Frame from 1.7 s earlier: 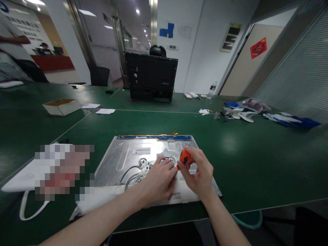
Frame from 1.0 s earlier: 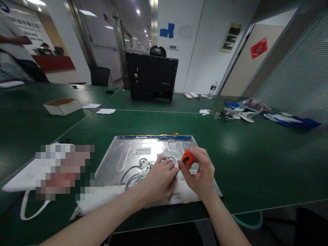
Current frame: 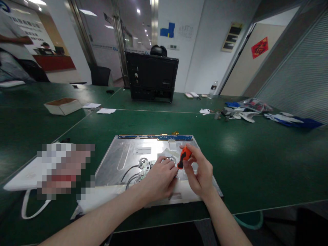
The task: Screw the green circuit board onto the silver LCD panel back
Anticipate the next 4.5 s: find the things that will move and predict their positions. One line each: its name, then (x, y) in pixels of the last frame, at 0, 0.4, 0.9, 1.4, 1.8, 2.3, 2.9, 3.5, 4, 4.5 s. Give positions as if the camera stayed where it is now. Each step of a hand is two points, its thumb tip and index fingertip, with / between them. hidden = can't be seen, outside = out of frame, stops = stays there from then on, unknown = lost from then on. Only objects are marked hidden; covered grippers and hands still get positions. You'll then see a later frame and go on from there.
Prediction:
right hand: (186, 164)/(186, 147) (182, 162)/(185, 149) (179, 164)/(186, 150) stops

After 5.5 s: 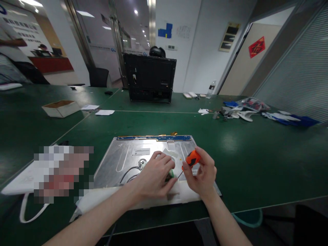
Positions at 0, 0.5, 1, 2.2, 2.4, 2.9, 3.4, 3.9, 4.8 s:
orange-handled screwdriver: (191, 161) (196, 162) (190, 171) (209, 161) (214, 161) (223, 160) (225, 161) (235, 160) (247, 172)
silver LCD panel with green circuit board: (151, 171) (150, 172) (150, 172) (189, 170) (194, 168) (203, 167) (204, 166) (211, 164) (218, 162)
left hand: (176, 181)/(176, 172) (131, 174)/(130, 164) (124, 184)/(125, 168) (167, 198)/(168, 174) (175, 196)/(173, 173) (189, 196)/(184, 171) (192, 196)/(185, 170) (202, 190)/(192, 168) (210, 184)/(199, 164)
right hand: (184, 164)/(195, 150) (188, 162)/(189, 163) (188, 172)/(188, 170) (203, 160)/(207, 159) (210, 162)/(212, 161) (220, 162)/(219, 158) (222, 162)/(221, 158) (231, 161)/(231, 158) (243, 174)/(244, 172)

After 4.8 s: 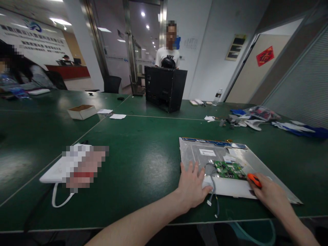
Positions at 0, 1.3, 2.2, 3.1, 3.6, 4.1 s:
orange-handled screwdriver: (255, 180) (233, 155) (249, 165) (243, 161) (259, 161) hidden
silver LCD panel with green circuit board: (224, 168) (240, 164) (248, 163) (267, 160) (275, 160) hidden
left hand: (216, 188)/(206, 169) (235, 181)/(223, 167) (221, 171)/(212, 162) (235, 182)/(235, 178) (213, 194)/(215, 187) (188, 187)/(192, 177)
right hand: (250, 182)/(251, 180) (228, 155)/(231, 157) (242, 166)/(242, 164) (236, 159)/(244, 165) (254, 162)/(259, 164) unknown

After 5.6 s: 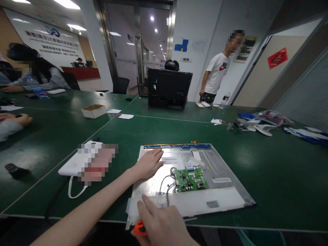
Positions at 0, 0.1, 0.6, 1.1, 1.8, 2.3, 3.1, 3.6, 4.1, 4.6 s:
orange-handled screwdriver: (140, 229) (167, 208) (210, 182) (204, 181) (192, 171) (192, 171) (195, 171) (165, 153) (164, 159) (154, 171)
silver LCD panel with green circuit board: (182, 178) (178, 178) (166, 177) stops
left hand: (164, 162)/(165, 153) (160, 162)/(162, 153) (148, 159)/(153, 152) (152, 152)/(149, 153) (153, 152)/(151, 153) (151, 169)/(154, 167) (150, 170)/(153, 171) (150, 169)/(152, 170) (150, 169)/(152, 170) (152, 158)/(154, 160)
right hand: (138, 237)/(139, 201) (165, 212)/(160, 190) (205, 182)/(201, 172) (198, 181)/(195, 171) (189, 171)/(185, 166) (190, 172)/(187, 171) (193, 171)/(189, 171) (166, 157)/(165, 156) (162, 159)/(159, 157) (154, 175)/(152, 173)

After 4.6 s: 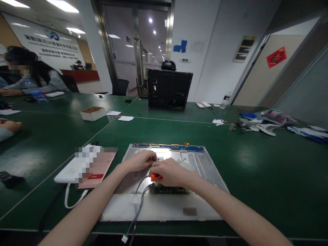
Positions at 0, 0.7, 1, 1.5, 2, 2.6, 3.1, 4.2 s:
orange-handled screwdriver: (156, 176) (147, 188) (147, 185) (151, 181) (155, 178) (153, 172) (154, 168) (188, 184)
left hand: (153, 163)/(156, 164) (155, 160)/(157, 161) (155, 160)/(157, 160) (154, 159)/(157, 160) (154, 159)/(156, 160) (153, 161)/(156, 160) (153, 160)/(155, 159) (153, 171)/(153, 170)
right hand: (156, 180)/(154, 179) (146, 193)/(148, 187) (148, 193)/(149, 187) (149, 191)/(150, 183) (156, 182)/(156, 181) (155, 180)/(151, 176) (154, 174)/(152, 171) (189, 186)/(178, 175)

